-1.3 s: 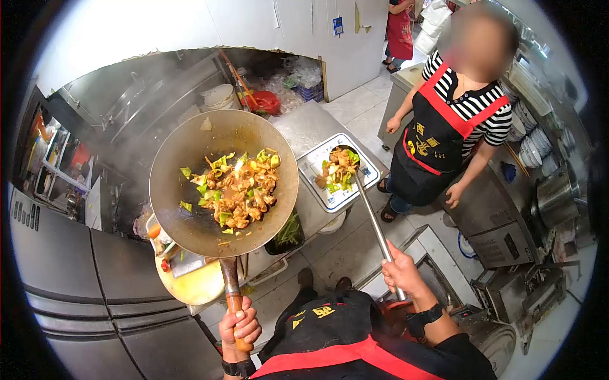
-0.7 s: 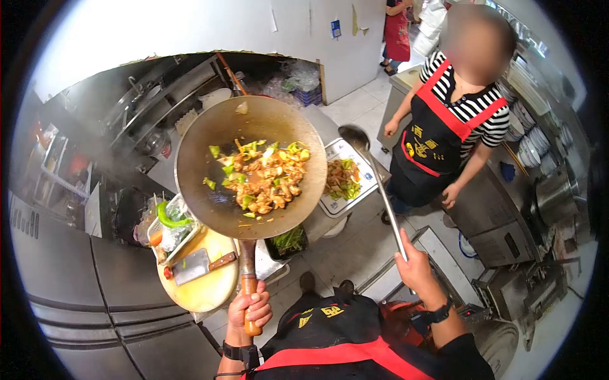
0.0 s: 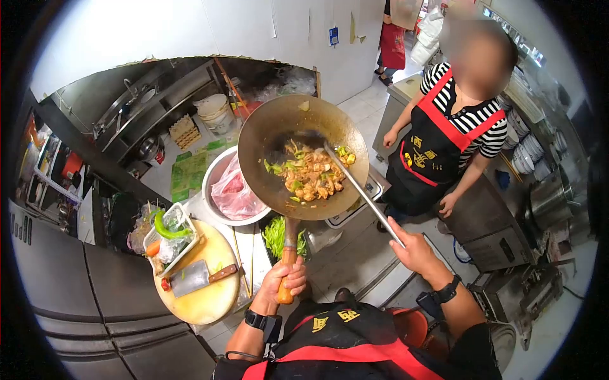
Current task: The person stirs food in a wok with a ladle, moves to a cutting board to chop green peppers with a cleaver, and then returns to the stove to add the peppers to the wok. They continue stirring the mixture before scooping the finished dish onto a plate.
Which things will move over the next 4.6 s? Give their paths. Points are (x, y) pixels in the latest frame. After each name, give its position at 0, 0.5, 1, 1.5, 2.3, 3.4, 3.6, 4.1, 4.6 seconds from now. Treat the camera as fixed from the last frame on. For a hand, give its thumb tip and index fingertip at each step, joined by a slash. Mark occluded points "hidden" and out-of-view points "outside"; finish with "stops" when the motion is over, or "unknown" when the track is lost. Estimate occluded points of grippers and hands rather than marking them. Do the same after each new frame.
large steel wok with wooden handle: (303, 160) (302, 149) (282, 133) (272, 123) (320, 135) (305, 119) (315, 124) (306, 113) (313, 125)
long-handled metal ladle: (360, 188) (327, 212) (363, 179) (381, 213) (376, 183) (377, 175) (379, 187) (394, 205) (362, 188)
stir-fried meat and green peppers: (312, 172) (319, 168) (293, 157) (281, 145) (322, 163) (322, 157) (329, 165) (353, 187) (353, 187)
left hand: (293, 265)/(296, 263) (299, 248)/(299, 246) (283, 246)/(285, 240) (281, 233)/(280, 230) (317, 243)/(316, 238) (313, 232)/(308, 230) (319, 238)/(316, 233) (316, 225)/(311, 222) (317, 233)/(315, 230)
right hand: (391, 247)/(388, 219) (367, 247)/(349, 236) (417, 238)/(396, 224) (399, 266)/(400, 244) (405, 240)/(406, 213) (407, 240)/(410, 215) (408, 247)/(409, 223) (420, 263)/(422, 241) (403, 245)/(399, 224)

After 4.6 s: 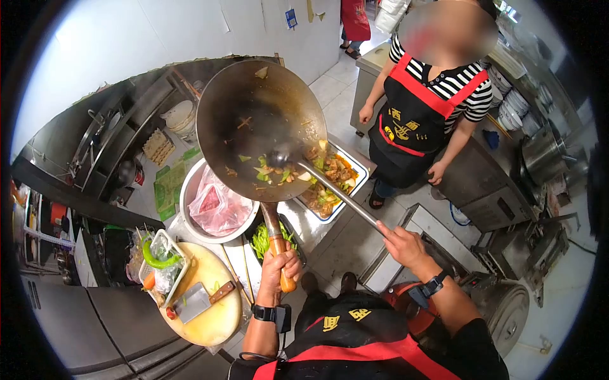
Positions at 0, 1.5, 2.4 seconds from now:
long-handled metal ladle: (333, 188) (352, 196) (380, 190)
left hand: (290, 251)/(288, 248) (268, 241)/(273, 236) (272, 287)/(272, 281)
right hand: (388, 242)/(380, 222) (405, 248)/(398, 234) (403, 281)/(409, 267)

